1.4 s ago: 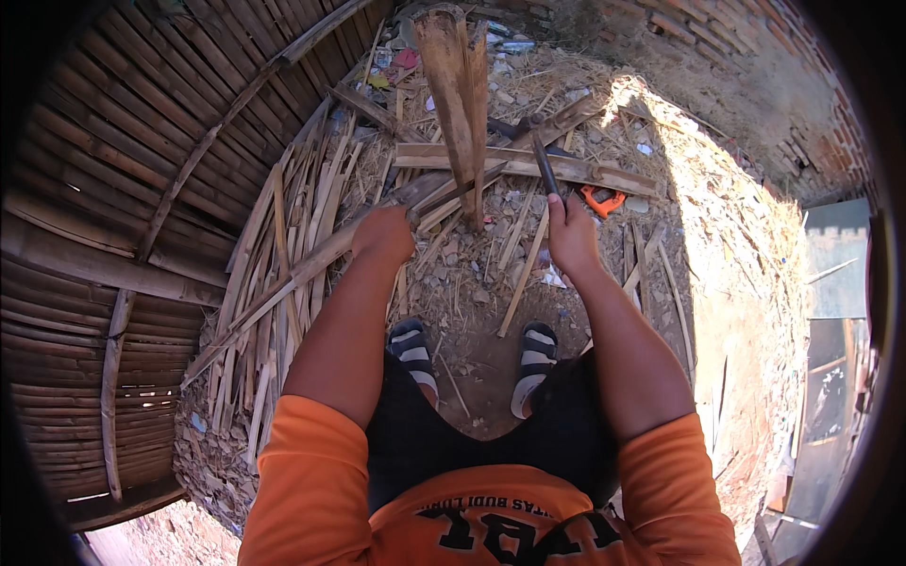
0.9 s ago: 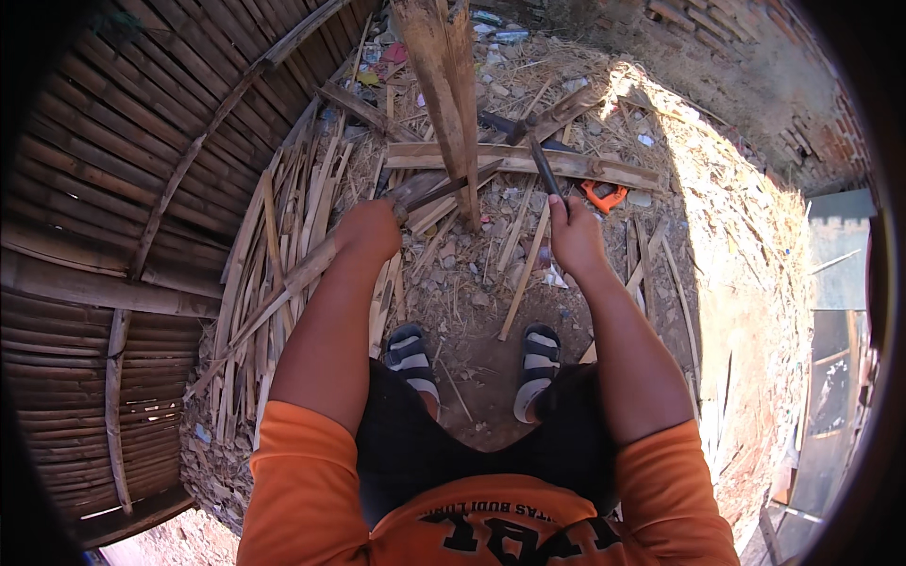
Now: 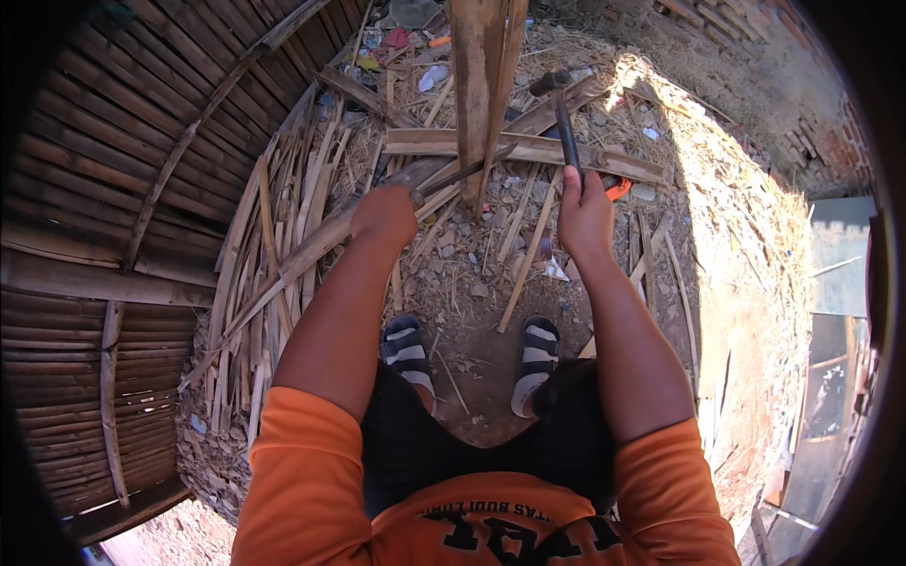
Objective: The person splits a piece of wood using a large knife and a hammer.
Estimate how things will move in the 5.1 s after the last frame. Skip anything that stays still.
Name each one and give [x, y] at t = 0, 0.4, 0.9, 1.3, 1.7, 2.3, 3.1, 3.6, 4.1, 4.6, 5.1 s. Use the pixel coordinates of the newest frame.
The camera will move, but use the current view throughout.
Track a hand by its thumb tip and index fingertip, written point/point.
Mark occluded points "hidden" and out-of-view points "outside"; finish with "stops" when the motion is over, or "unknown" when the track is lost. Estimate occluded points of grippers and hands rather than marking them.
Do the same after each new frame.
hammer with dark handle: [563, 119] [544, 131] [567, 116] [563, 116] [564, 120] [548, 140] [562, 126] [549, 149] [514, 192] [520, 185] [530, 174]
large knife: [446, 181] [444, 181] [444, 184] [442, 188] [444, 190] [448, 189] [447, 193] [446, 196] [448, 199] stops
long partly split piece of wood: [481, 85] [475, 85] [474, 89] [471, 92] [469, 96] [476, 93] [472, 96] [469, 92] [467, 91] [457, 95] [463, 101]
left hand: [404, 219]/[400, 203] [400, 219]/[398, 204] [399, 221]/[399, 208] [400, 223]/[399, 211] [400, 225]/[401, 211] [405, 225]/[405, 211] [408, 226]/[405, 214] [408, 229]/[406, 216] [409, 233]/[408, 221] stops
right hand: [563, 172]/[571, 189] [552, 181]/[563, 196] [559, 175]/[566, 192] [561, 172]/[568, 190] [557, 174]/[559, 192] [545, 195]/[552, 210] [549, 182]/[554, 201] [544, 198]/[550, 210] [531, 215]/[542, 227] stops

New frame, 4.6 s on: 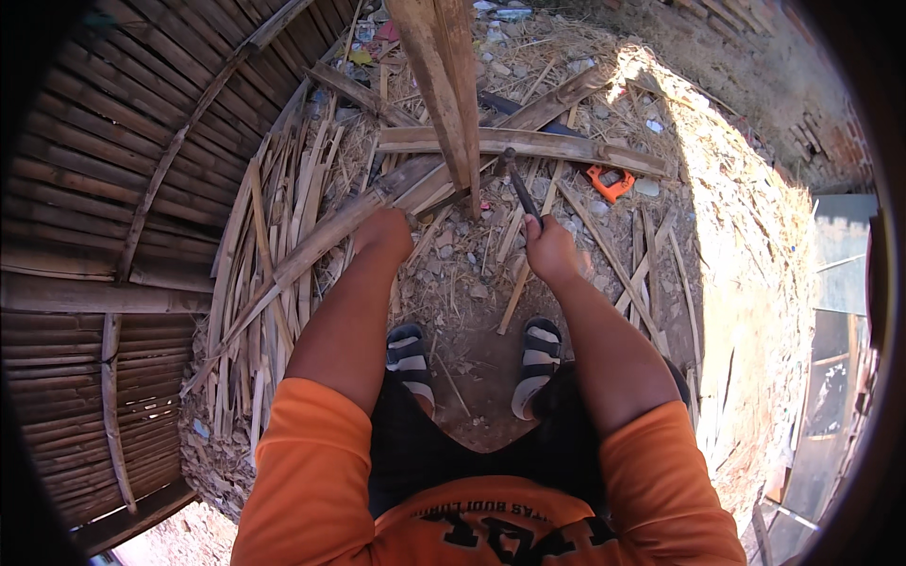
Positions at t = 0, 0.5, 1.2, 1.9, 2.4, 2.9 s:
hammer with dark handle: [518, 184] [529, 172] [518, 182] [530, 160] [544, 152] [524, 182]

